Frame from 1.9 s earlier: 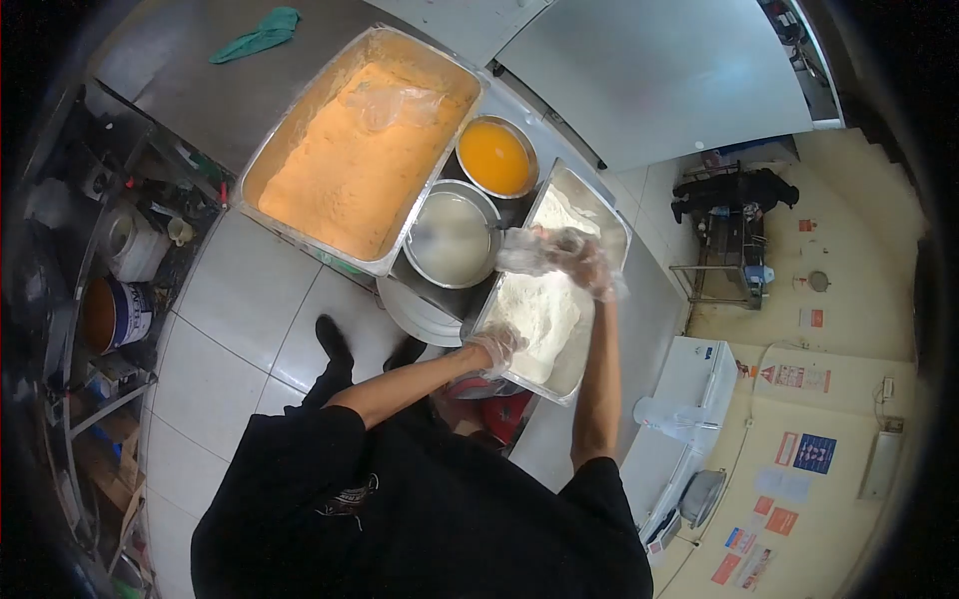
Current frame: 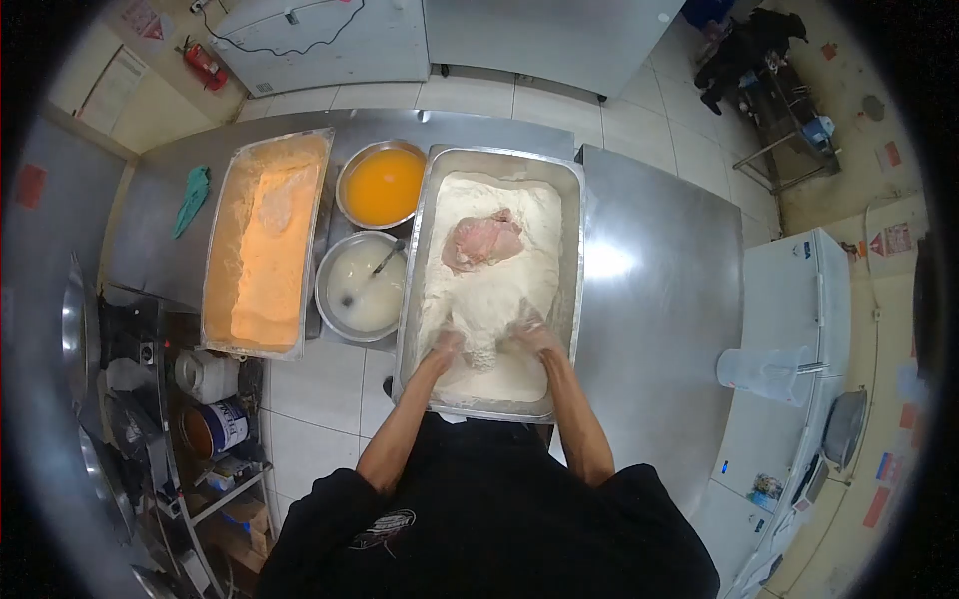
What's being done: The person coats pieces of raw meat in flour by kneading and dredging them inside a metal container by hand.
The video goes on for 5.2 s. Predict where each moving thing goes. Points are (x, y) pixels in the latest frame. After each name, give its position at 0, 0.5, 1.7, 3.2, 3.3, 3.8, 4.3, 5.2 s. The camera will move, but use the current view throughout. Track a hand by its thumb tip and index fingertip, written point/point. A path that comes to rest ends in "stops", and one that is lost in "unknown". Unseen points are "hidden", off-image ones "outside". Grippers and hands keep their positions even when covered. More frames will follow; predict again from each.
raw chicken piece: (482, 241) (482, 241) (489, 276) hidden hidden (487, 283) (478, 274) (499, 244)
flour-coated chicken piece: (481, 338) (506, 255) hidden hidden hidden hidden (436, 350) (436, 350)
left hand: (462, 335)/(465, 334) (460, 313)/(441, 298) (468, 275)/(463, 267) (458, 327)/(455, 318) (453, 352)/(450, 341) (454, 410)/(460, 389) (450, 347)/(438, 323) (456, 345)/(454, 340)
right hand: (516, 326)/(514, 328) (509, 303)/(512, 303) (487, 292)/(500, 257) (491, 291)/(509, 269) (491, 258)/(520, 228) (472, 285)/(472, 260) (476, 304)/(486, 276) (480, 339)/(488, 325)

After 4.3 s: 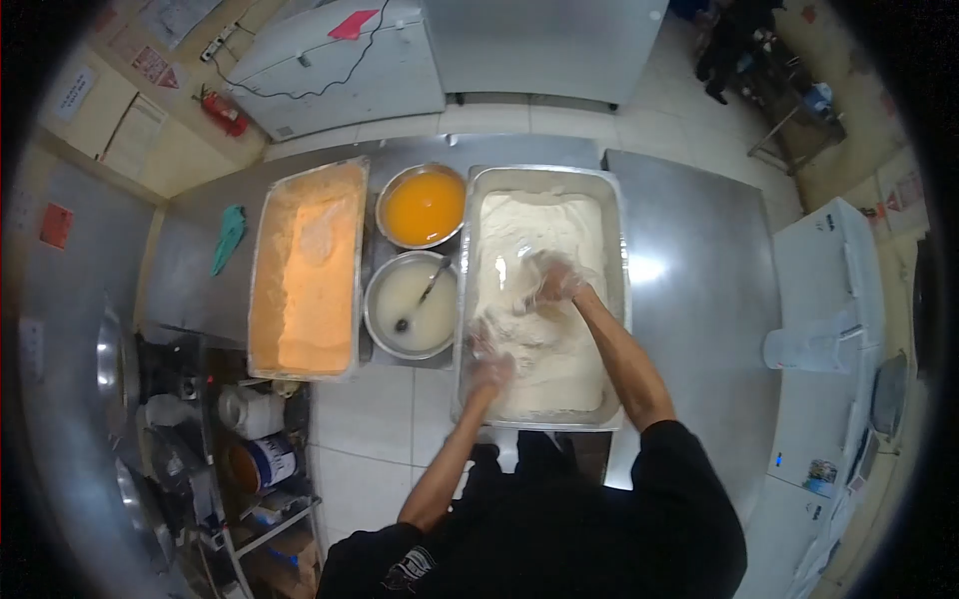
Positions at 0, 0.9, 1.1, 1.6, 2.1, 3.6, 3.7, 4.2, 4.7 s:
raw chicken piece: (527, 280) (543, 249) (543, 249) (539, 261) (534, 273) (528, 237) (528, 237) (551, 236) hidden
flour-coated chicken piece: (520, 329) (520, 329) hidden hidden hidden (540, 318) (525, 290) stops
left hand: (507, 354)/(493, 332) (511, 355)/(507, 351) (508, 355)/(507, 355) (497, 350)/(493, 341) (506, 392)/(508, 373) (499, 358)/(505, 354) (507, 378)/(508, 373) (502, 389)/(501, 373) (503, 399)/(492, 374)
right hand: (529, 308)/(535, 281) (535, 344)/(541, 330) (565, 333)/(560, 331) (553, 257)/(558, 249) (534, 278)/(521, 256) (560, 351)/(569, 330) (561, 367)/(570, 355) (552, 254)/(565, 244) (517, 251)/(519, 246)

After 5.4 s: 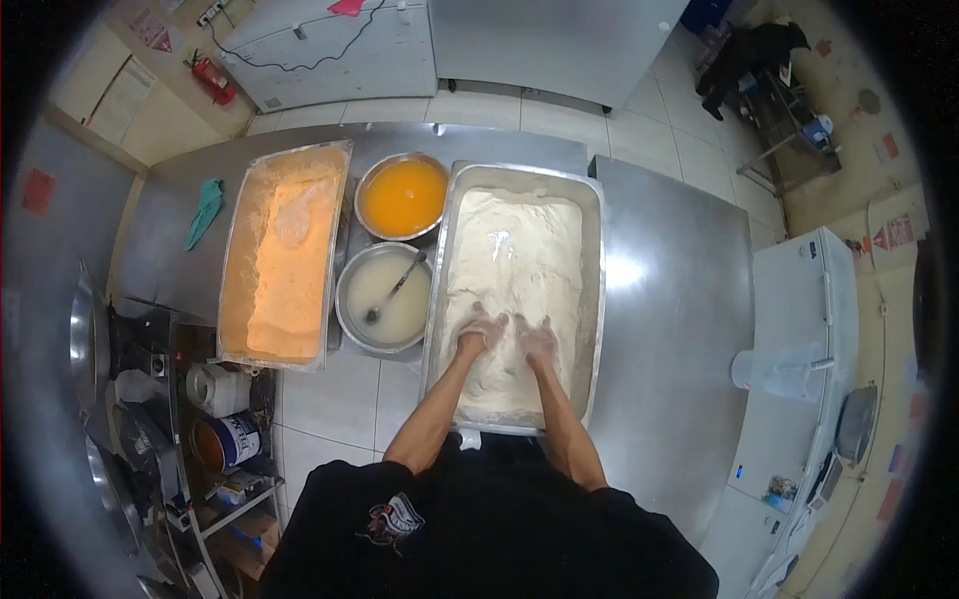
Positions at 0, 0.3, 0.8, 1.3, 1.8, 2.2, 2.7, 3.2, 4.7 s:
raw chicken piece: hidden hidden hidden hidden (499, 313) (481, 323) (533, 321) (564, 277) (522, 311)
flour-coated chicken piece: (502, 344) (493, 343) (498, 332) (489, 336) (465, 352) (483, 347) (502, 342) (508, 326) hidden
left hand: (505, 317)/(481, 300) (482, 322)/(480, 315) (482, 345)/(482, 340) (464, 350)/(470, 341) (470, 394)/(470, 383) (473, 348)/(462, 323) (488, 330)/(505, 332) (495, 358)/(492, 350) (493, 307)/(487, 296)
right hand: (517, 320)/(535, 314) (536, 306)/(540, 299) (533, 331)/(536, 329) (535, 312)/(545, 306) (512, 306)/(510, 289) (486, 334)/(485, 299) (538, 315)/(530, 308) (528, 347)/(528, 342) (524, 319)/(534, 296)

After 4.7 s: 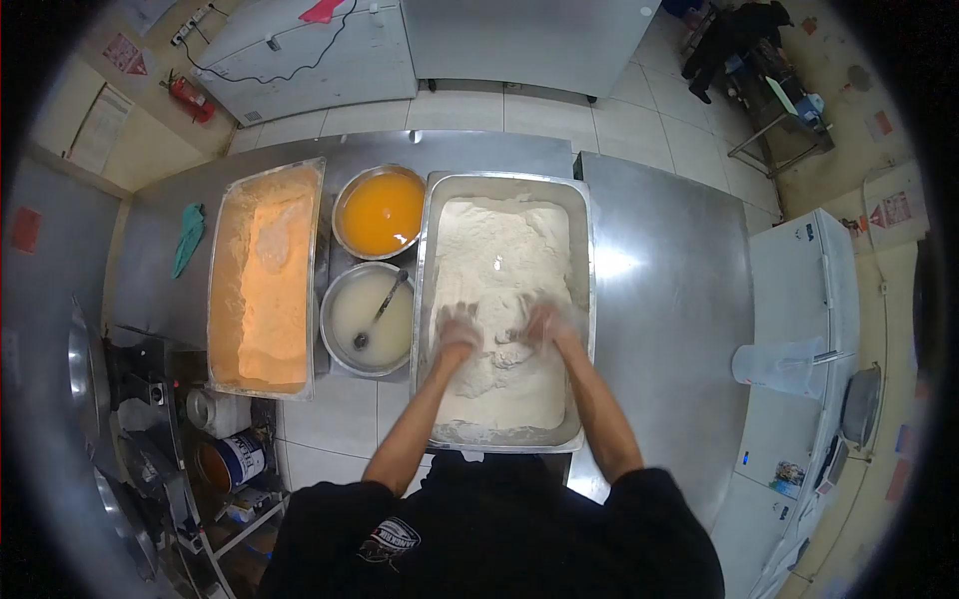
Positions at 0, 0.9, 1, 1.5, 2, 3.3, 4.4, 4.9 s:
raw chicken piece: (506, 332) (494, 268) (494, 268) (494, 268) (469, 276) (500, 317) (506, 296) (498, 294)
left hand: (479, 325)/(473, 312) (457, 345)/(462, 345) (452, 341)/(461, 342) (472, 344)/(472, 335) (463, 424)/(461, 400) (464, 381)/(461, 367) (483, 271)/(470, 259) (462, 275)/(477, 263)
right hand: (512, 334)/(522, 308) (530, 340)/(522, 335) (529, 336)/(521, 333) (521, 344)/(526, 341) (461, 286)/(471, 258) (522, 376)/(535, 381) (518, 260)/(524, 258) (503, 302)/(504, 276)

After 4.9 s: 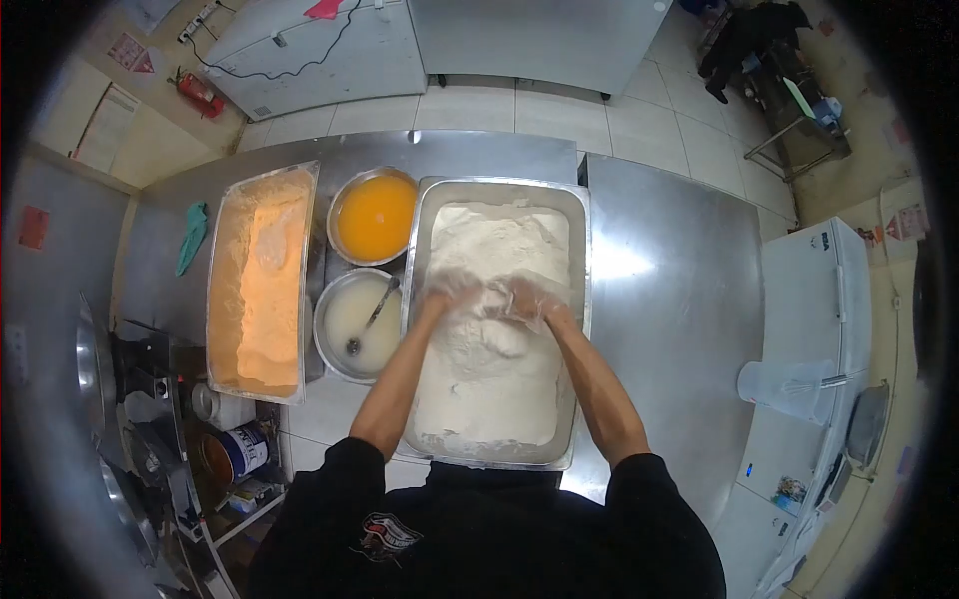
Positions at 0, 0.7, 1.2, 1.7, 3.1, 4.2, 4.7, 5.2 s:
raw chicken piece: (491, 304) (493, 315) hidden hidden hidden (495, 318) (500, 324) (490, 250)
left hand: (454, 284)/(470, 271) (459, 363)/(453, 357) (459, 377)/(460, 366) (465, 320)/(459, 307) (446, 347)/(454, 332) (457, 405)/(456, 399) (457, 318)/(446, 308) (458, 298)/(456, 292)
right hand: (491, 316)/(496, 287) (534, 346)/(528, 343) (525, 378)/(522, 374) (480, 316)/(483, 308) (509, 327)/(544, 305) (531, 381)/(537, 375) (523, 313)/(534, 305) (493, 255)/(510, 239)

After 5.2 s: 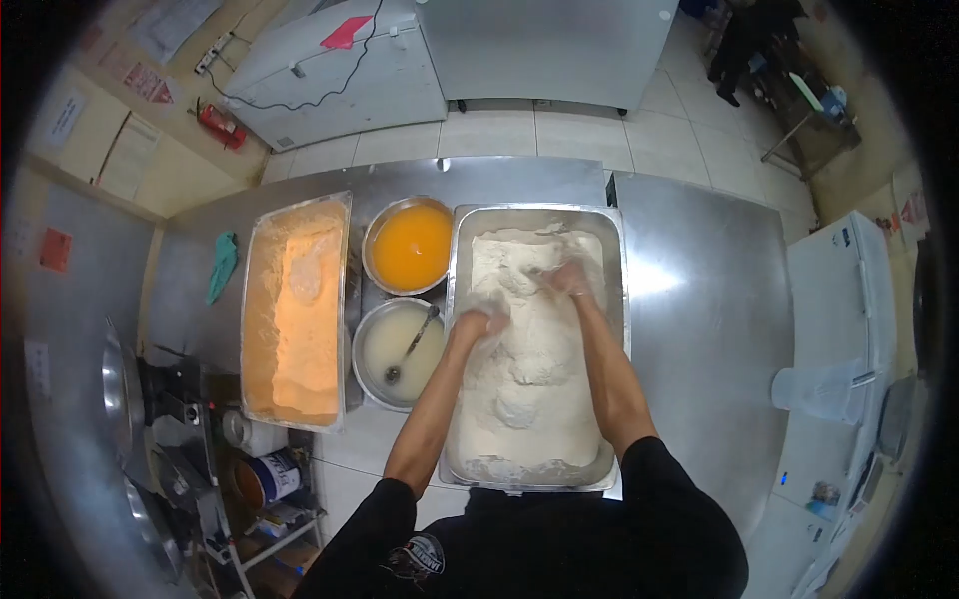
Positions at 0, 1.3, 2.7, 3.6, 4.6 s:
flour-coated chicken piece: (536, 364) (536, 364) (536, 364) (527, 406) (520, 372)
left hand: (498, 325)/(495, 319) (508, 394)/(506, 390) (515, 272)/(507, 259) (505, 412)/(493, 387) (498, 403)/(507, 400)
right hand: (530, 280)/(546, 263) (542, 382)/(548, 378) (528, 281)/(550, 264) (557, 377)/(567, 370) (552, 385)/(553, 389)

